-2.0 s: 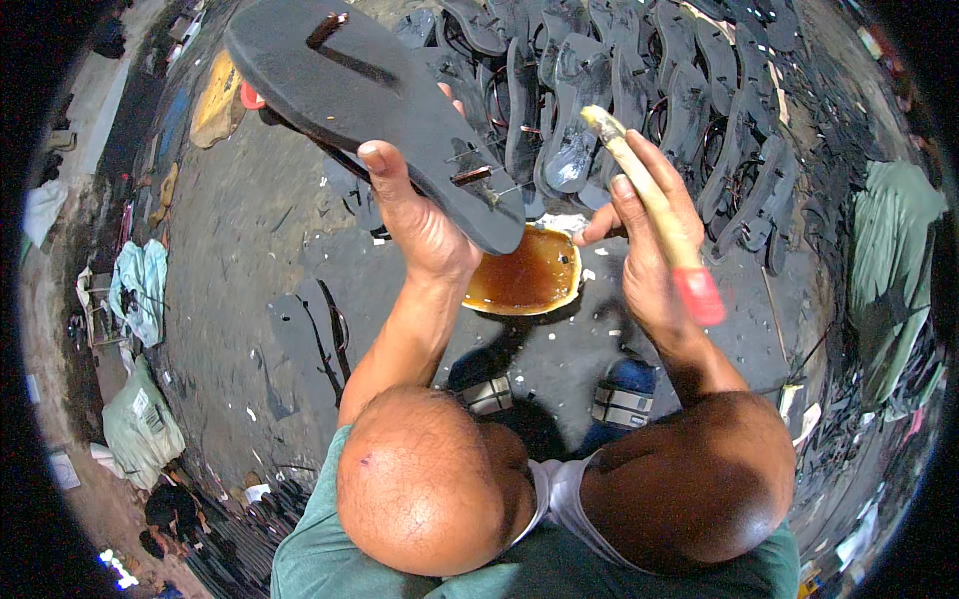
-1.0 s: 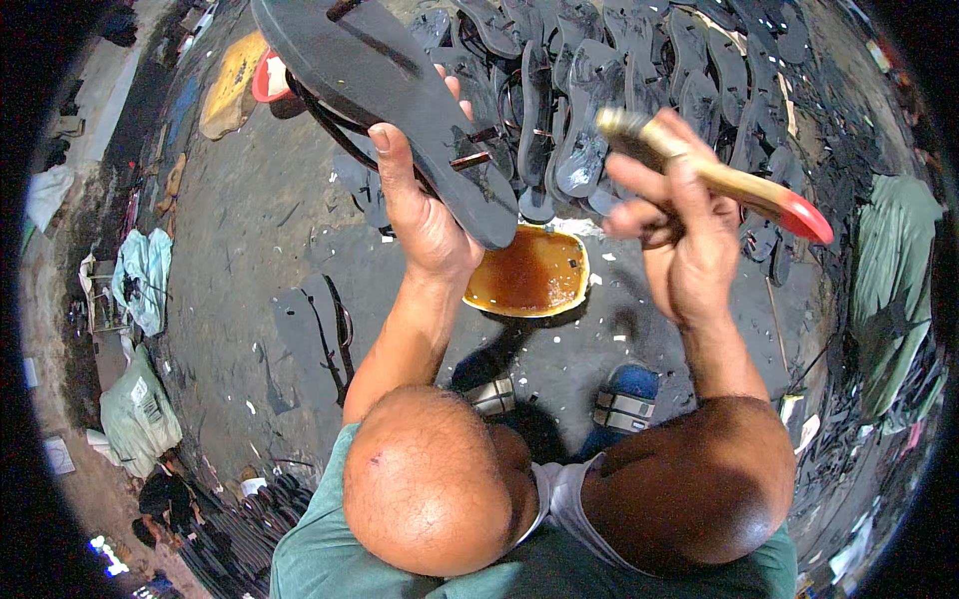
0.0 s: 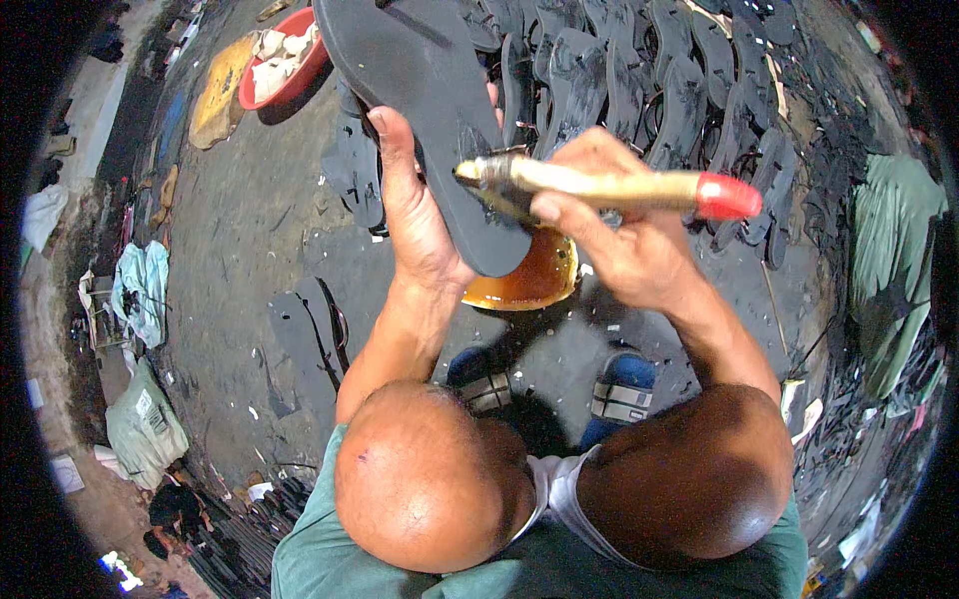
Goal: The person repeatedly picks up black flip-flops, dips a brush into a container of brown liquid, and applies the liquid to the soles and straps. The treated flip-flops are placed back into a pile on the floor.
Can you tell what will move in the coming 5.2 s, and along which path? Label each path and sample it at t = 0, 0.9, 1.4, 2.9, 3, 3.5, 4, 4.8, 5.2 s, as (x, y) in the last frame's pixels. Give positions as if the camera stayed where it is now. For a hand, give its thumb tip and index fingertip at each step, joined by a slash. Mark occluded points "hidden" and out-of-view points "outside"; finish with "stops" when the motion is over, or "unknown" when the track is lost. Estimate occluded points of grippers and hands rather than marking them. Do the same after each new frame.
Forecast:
wooden brush with red tip: (607, 189) (719, 77) (705, 123) (557, 244) (539, 250) (582, 261) (576, 275) (666, 171) (561, 185)
black flip-flop: (432, 120) (540, 145) (531, 162) (400, 135) stops
black flip-flop: (300, 350) (300, 350) (300, 350) (300, 350) (300, 350) (343, 302) (411, 306) (386, 123) (431, 89)
left hand: (366, 119)/(454, 75) (511, 186)/(549, 150) (472, 170)/(555, 163) (344, 252)/(326, 250) (314, 318)/(286, 329) (364, 359)/(320, 343) (425, 342)/(398, 309) (346, 128)/(423, 92) (373, 137)/(449, 83)
right hand: (544, 212)/(533, 184) (634, 58)/(624, 43) (636, 125)/(636, 98) (542, 256)/(545, 240) (537, 256)/(541, 240) (565, 276)/(565, 260) (577, 292)/(590, 281) (622, 152)/(628, 123) (497, 231)/(548, 134)

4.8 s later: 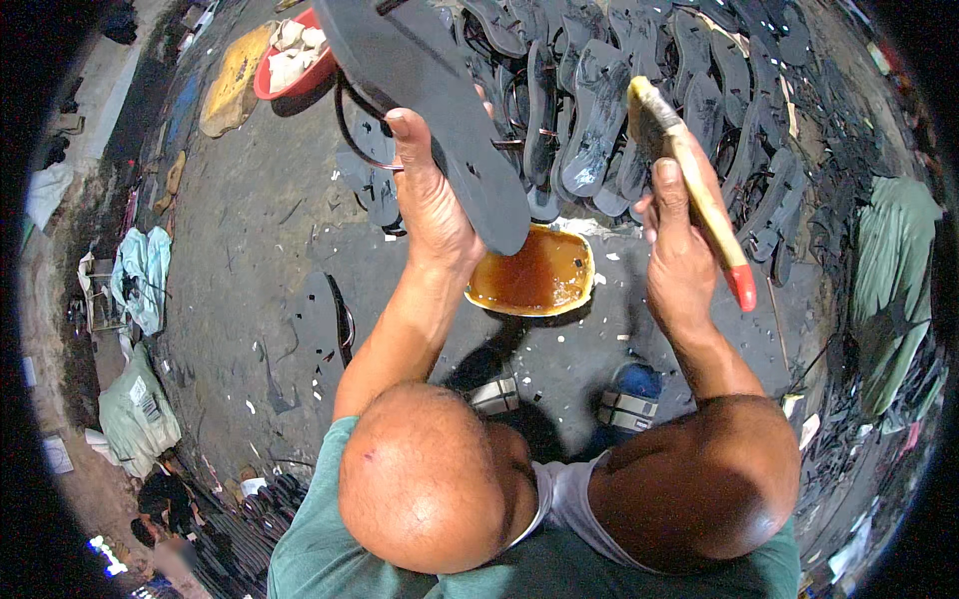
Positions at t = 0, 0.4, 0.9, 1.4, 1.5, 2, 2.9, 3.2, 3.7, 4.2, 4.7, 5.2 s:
wooden brush with red tip: (692, 187) (592, 194) (607, 200) (691, 171) (649, 169) (645, 192) (652, 183) (735, 109) (691, 180) (611, 268) (690, 222) (628, 230)
black flip-flop: (435, 117) (486, 89) (495, 87) (433, 97) (453, 96) (474, 105) (468, 97) (576, 146) (574, 180) (516, 151) (351, 170) (372, 168)
left hand: (386, 119)/(460, 91) (416, 131)/(488, 85) (492, 167)/(497, 153) (408, 133)/(461, 89) (427, 139)/(473, 89) (447, 127)/(499, 93) (435, 140)/(499, 93) (554, 190)/(570, 153) (526, 175)/(586, 177) (457, 149)/(554, 162) (341, 151)/(370, 149) (351, 160)/(342, 171)
right hand: (653, 166)/(657, 138) (528, 236)/(581, 144) (545, 235)/(598, 151) (676, 150)/(630, 123) (638, 156)/(582, 157) (611, 187)/(594, 176) (618, 178)/(619, 172) (664, 88)/(668, 71) (634, 173)/(638, 137) (570, 264)/(568, 226) (658, 225)/(655, 225) (599, 240)/(598, 235)

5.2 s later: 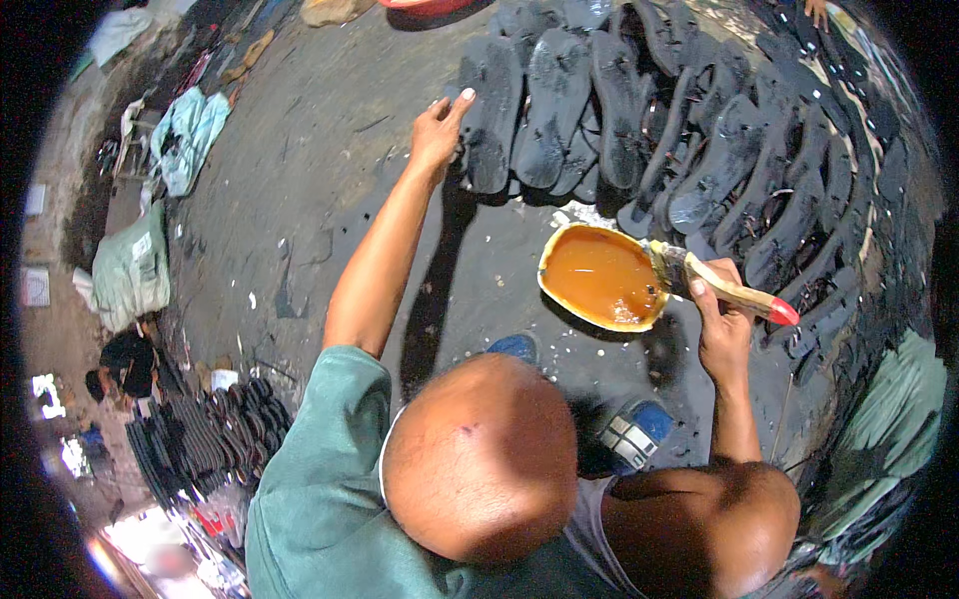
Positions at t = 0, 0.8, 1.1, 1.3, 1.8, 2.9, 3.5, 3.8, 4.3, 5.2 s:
wooden brush with red tip: (719, 285) (673, 311) (682, 321) (664, 311) (672, 319) (791, 248) (852, 262) (838, 240) (887, 258) (835, 340)
black flip-flop: hidden (421, 258) (461, 252) (455, 238) (429, 173) (697, 123) (713, 141) (727, 184) (750, 223) (741, 157)
left hand: (470, 97)/(449, 104) (407, 306)/(388, 281) (452, 295)/(427, 264) (451, 269)/(432, 244) (413, 184)/(431, 179) (676, 130)/(688, 136) (701, 163)/(707, 148) (726, 213)/(726, 177) (722, 218)/(737, 233) (757, 132)/(778, 168)
right hand: (693, 282)/(690, 276) (663, 321)/(675, 312) (663, 328)/(677, 317) (649, 324)/(665, 310) (659, 329)/(672, 309) (765, 224)/(762, 221) (827, 243)/(819, 228) (809, 206)/(807, 191) (849, 216)/(856, 214) (828, 329)/(825, 315)

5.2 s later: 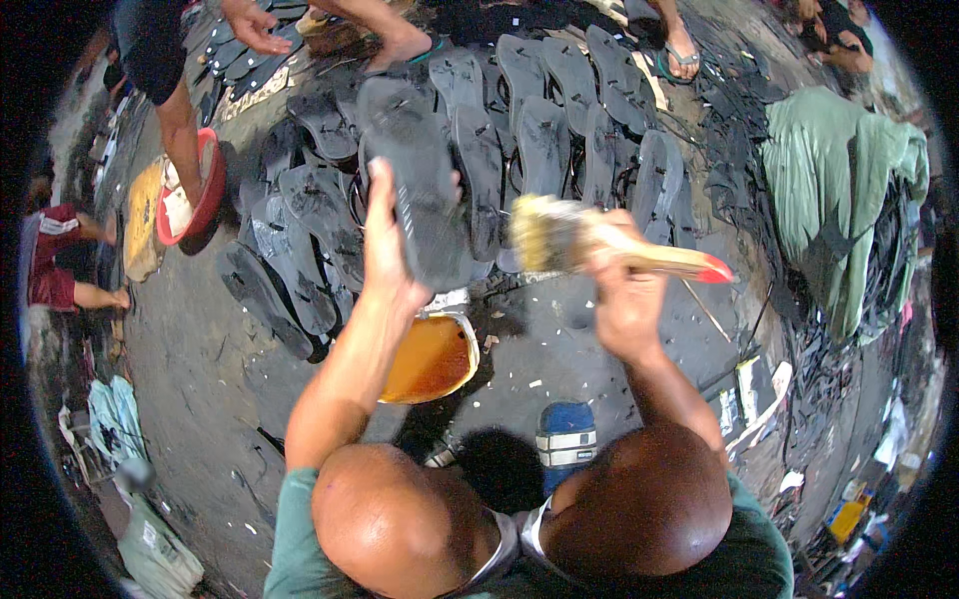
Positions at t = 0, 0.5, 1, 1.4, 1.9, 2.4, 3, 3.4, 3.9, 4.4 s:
wooden brush with red tip: (617, 250) (645, 242) (433, 331) (481, 335) (482, 344) (404, 272) (436, 295) (453, 270) (482, 155) (534, 147)
black flip-flop: (277, 459) (277, 459) (286, 464) (290, 432) (278, 418) (217, 297) (244, 277) (233, 243) (332, 255) (380, 268)
left hand: (390, 164)/(447, 159) (437, 199)/(460, 202) (307, 477)/(304, 493) (335, 459)/(308, 461) (297, 420)/(284, 417) (222, 289)/(269, 234) (236, 268)/(310, 203) (240, 256)/(306, 194) (361, 266)/(383, 226) (352, 270)/(420, 249)
right hand: (594, 253)/(584, 240) (631, 241)/(621, 232) (430, 344)/(429, 328) (471, 358)/(487, 343) (478, 366)/(486, 341) (369, 287)/(364, 271) (392, 312)/(380, 283) (409, 293)/(409, 274) (408, 184)/(416, 168) (447, 190)/(447, 167)

